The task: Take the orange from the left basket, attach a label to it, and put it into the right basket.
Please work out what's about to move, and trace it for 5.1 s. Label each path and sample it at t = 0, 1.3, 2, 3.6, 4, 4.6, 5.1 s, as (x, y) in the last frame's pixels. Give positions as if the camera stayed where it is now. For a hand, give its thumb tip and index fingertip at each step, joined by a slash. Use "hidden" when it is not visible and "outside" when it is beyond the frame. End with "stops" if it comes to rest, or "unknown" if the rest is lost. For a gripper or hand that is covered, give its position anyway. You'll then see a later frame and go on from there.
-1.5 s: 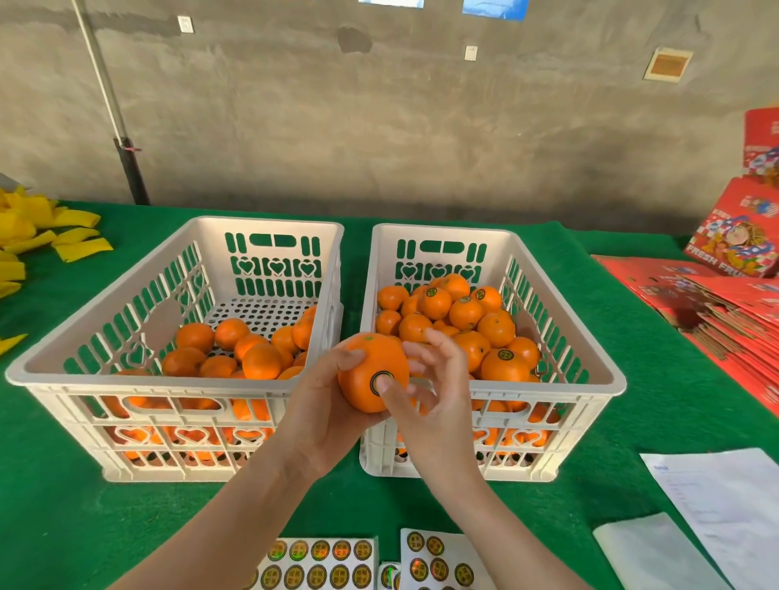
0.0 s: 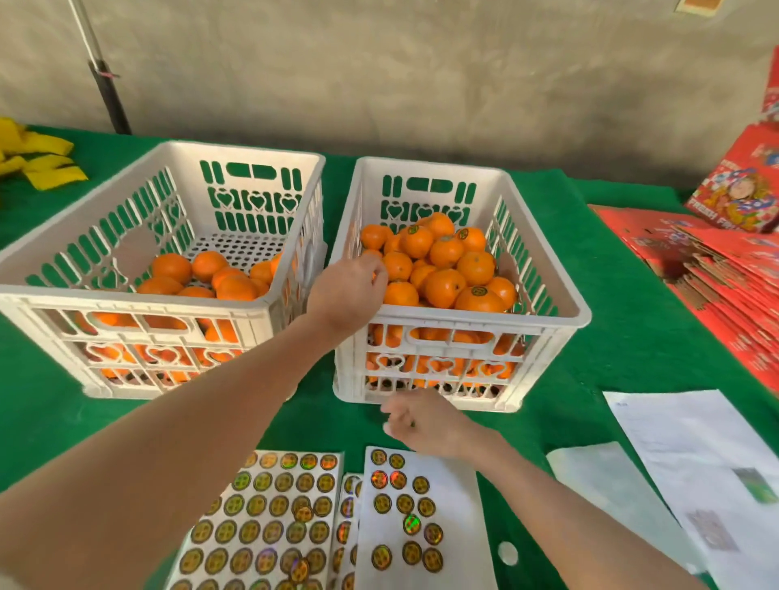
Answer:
orange: hidden hidden hidden hidden (227, 243) (218, 221) (290, 247)
partly used sticker sheet: (420, 523) (434, 500) (436, 492) hidden hidden (423, 452) (423, 452)
round holographic sticker: hidden (395, 426) (402, 421) (234, 196) (238, 201) (243, 228) (304, 252)
left hand: (380, 263)/(377, 272) (395, 425)/(397, 431) (400, 419)/(403, 423) unknown
right hand: (385, 420)/(390, 430) (406, 424)/(390, 408) (403, 421)/(394, 419) (239, 227)/(226, 191) (240, 212)/(234, 195) (243, 220)/(236, 225) (311, 244)/(305, 244)

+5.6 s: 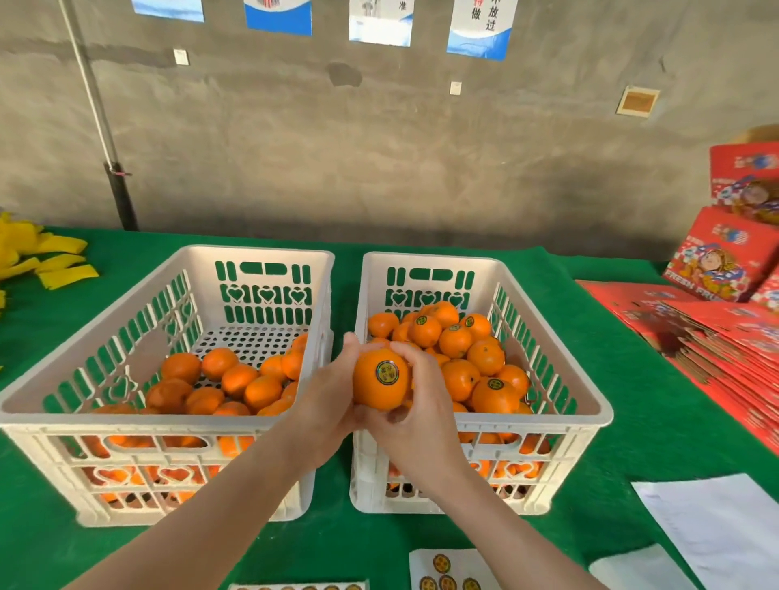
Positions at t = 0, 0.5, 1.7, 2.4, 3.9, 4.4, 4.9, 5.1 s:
orange: hidden hidden hidden hidden hidden hidden (239, 327) (217, 320)
partly used sticker sheet: (450, 574) (450, 574) outside outside hidden hidden hidden hidden
round holographic sticker: (441, 563) (441, 563) (447, 561) (457, 538) (239, 315) (269, 314) stops
left hand: (364, 332)/(395, 348) (426, 380)/(409, 398) (413, 419)/(417, 405) (448, 535)/(457, 511) (196, 348)/(205, 337) unknown
right hand: (353, 407)/(380, 346) (406, 345)/(415, 316) outside/(458, 555) (459, 539)/(456, 528) (248, 361)/(241, 314) (274, 359)/(269, 313) (264, 329)/(267, 309) (273, 317)/(270, 311)

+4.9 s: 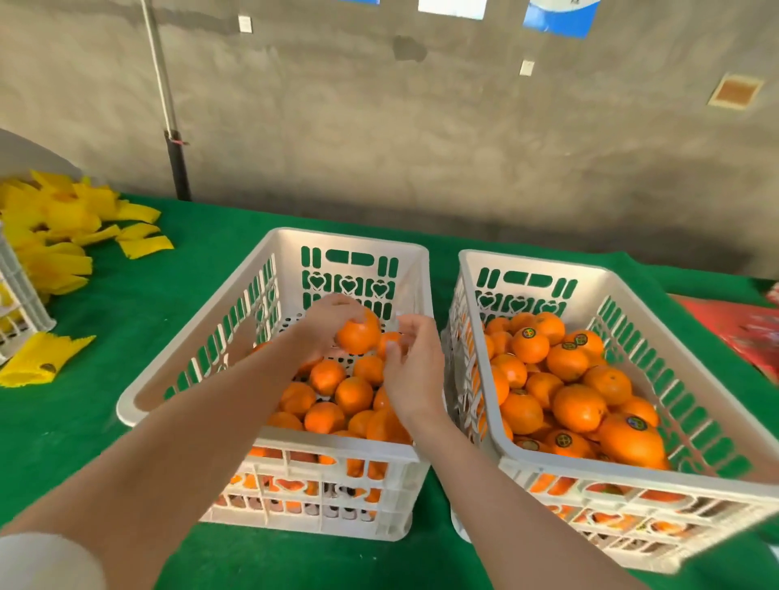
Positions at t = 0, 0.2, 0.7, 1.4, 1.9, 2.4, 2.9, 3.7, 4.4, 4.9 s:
orange: (357, 331) (348, 325) (436, 370) (510, 420) (605, 370) (561, 418) stops
round holographic sticker: (403, 322) (411, 324) (461, 383) (534, 427) (622, 366) hidden hidden hidden hidden hidden
left hand: (370, 314)/(366, 313) (350, 308)/(351, 297) (435, 345)/(449, 334) (505, 393)/(514, 383) (554, 385)/(562, 375) (554, 397)/(549, 393) (580, 433)/(574, 428) outside outside outside
right hand: (390, 339)/(395, 316) (412, 329)/(412, 324) (466, 376)/(457, 381) (516, 431)/(556, 371) (582, 387)/(612, 342) (573, 392)/(579, 360) outside outside outside outside

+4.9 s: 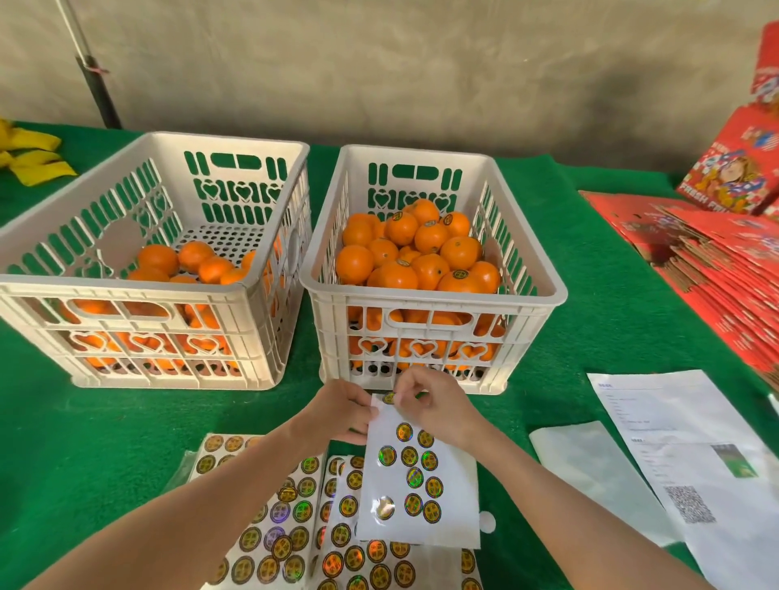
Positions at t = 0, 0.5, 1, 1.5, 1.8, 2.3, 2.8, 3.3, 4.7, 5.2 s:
orange: hidden hidden (158, 279) (167, 283) (166, 223) (175, 180) (260, 230) (291, 241) (370, 204) (361, 208)
partly used sticker sheet: (417, 474) (387, 433) (387, 433) (387, 433) (387, 433) (387, 433) (387, 433) (387, 433) (387, 433) (408, 478)
round holographic sticker: (389, 398) (213, 215) hidden hidden hidden hidden (238, 212) (284, 236) hidden hidden
round holographic sticker: hidden hidden hidden hidden hidden hidden hidden hidden (382, 419) (388, 440)
left hand: (373, 416)/(375, 413) (220, 240)/(229, 232) (142, 233)/(155, 224) (172, 276)/(176, 257) (168, 248)/(180, 213) (189, 168)/(225, 183) (255, 201)/(296, 202) (292, 211)/(323, 211) (376, 257)/(366, 268) (368, 250)/(369, 249)
right hand: (399, 397)/(396, 402) (244, 229)/(248, 232) (190, 232)/(169, 196) (194, 238)/(182, 196) (193, 224)/(199, 165) (181, 213)/(222, 111) (276, 229)/(278, 240) (311, 247)/(312, 256) (366, 183)/(377, 171) (378, 420)/(382, 395)

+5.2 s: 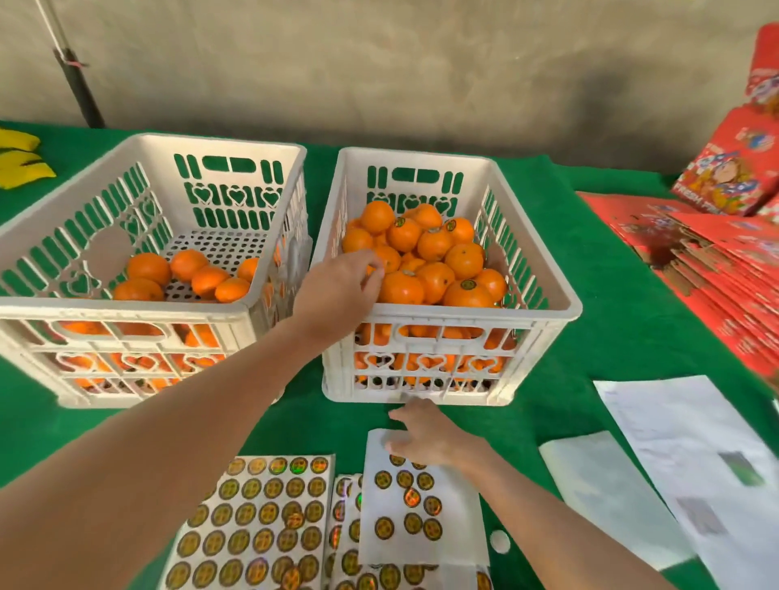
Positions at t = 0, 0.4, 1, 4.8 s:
partly used sticker sheet: (420, 499) (422, 501) (424, 492) (387, 456)
round holographic sticker: (397, 457) (402, 458) (410, 450) (351, 283)
left hand: (377, 265)/(378, 262) (371, 410)/(364, 388) (388, 433)/(396, 427) unknown
right hand: (386, 439)/(389, 410) (393, 422)/(396, 437) (412, 443)/(407, 443) (351, 279)/(348, 296)

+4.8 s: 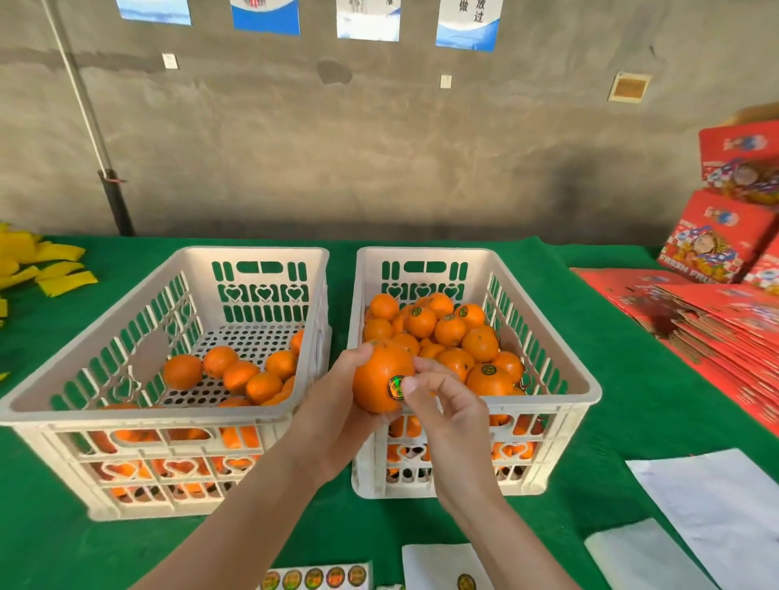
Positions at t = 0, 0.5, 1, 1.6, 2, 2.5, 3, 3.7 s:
orange: hidden (396, 402) (461, 283) (462, 290) hidden hidden hidden hidden
partly used sticker sheet: (444, 572) (444, 572) (444, 572) (444, 572) (444, 572) outside (466, 582) outside
round holographic sticker: (398, 387) (410, 404) (475, 285) hidden hidden hidden hidden hidden
round holographic sticker: hidden hidden hidden hidden outside outside (434, 552) (432, 522)
right hand: (396, 382)/(396, 399) (397, 405)/(429, 363) (437, 301)/(466, 258) (457, 290)/(476, 269) (414, 482)/(418, 493) (434, 545)/(450, 550) (435, 531)/(433, 515) (430, 512)/(433, 518)

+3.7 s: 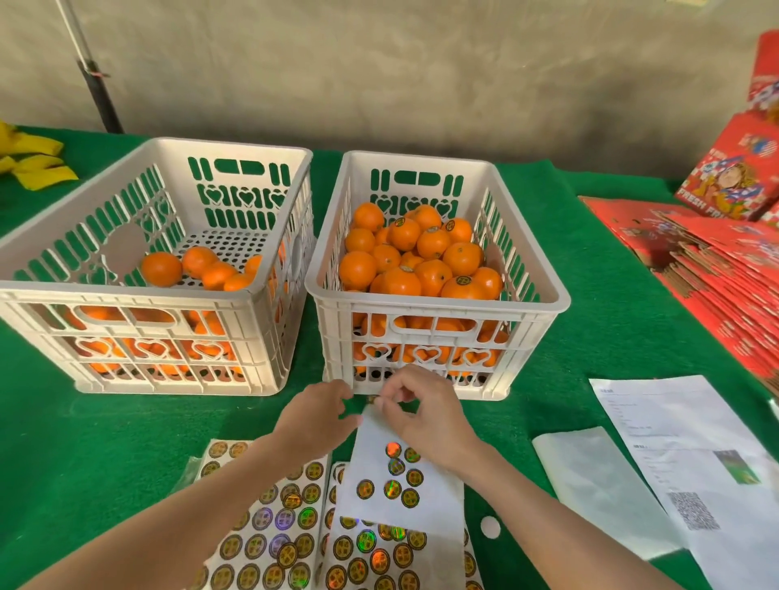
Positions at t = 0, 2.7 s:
round holographic sticker: (375, 400) (163, 145)
left hand: (360, 412)/(354, 396) (204, 243)/(222, 247)
right hand: (381, 397)/(383, 402) (211, 174)/(205, 162)

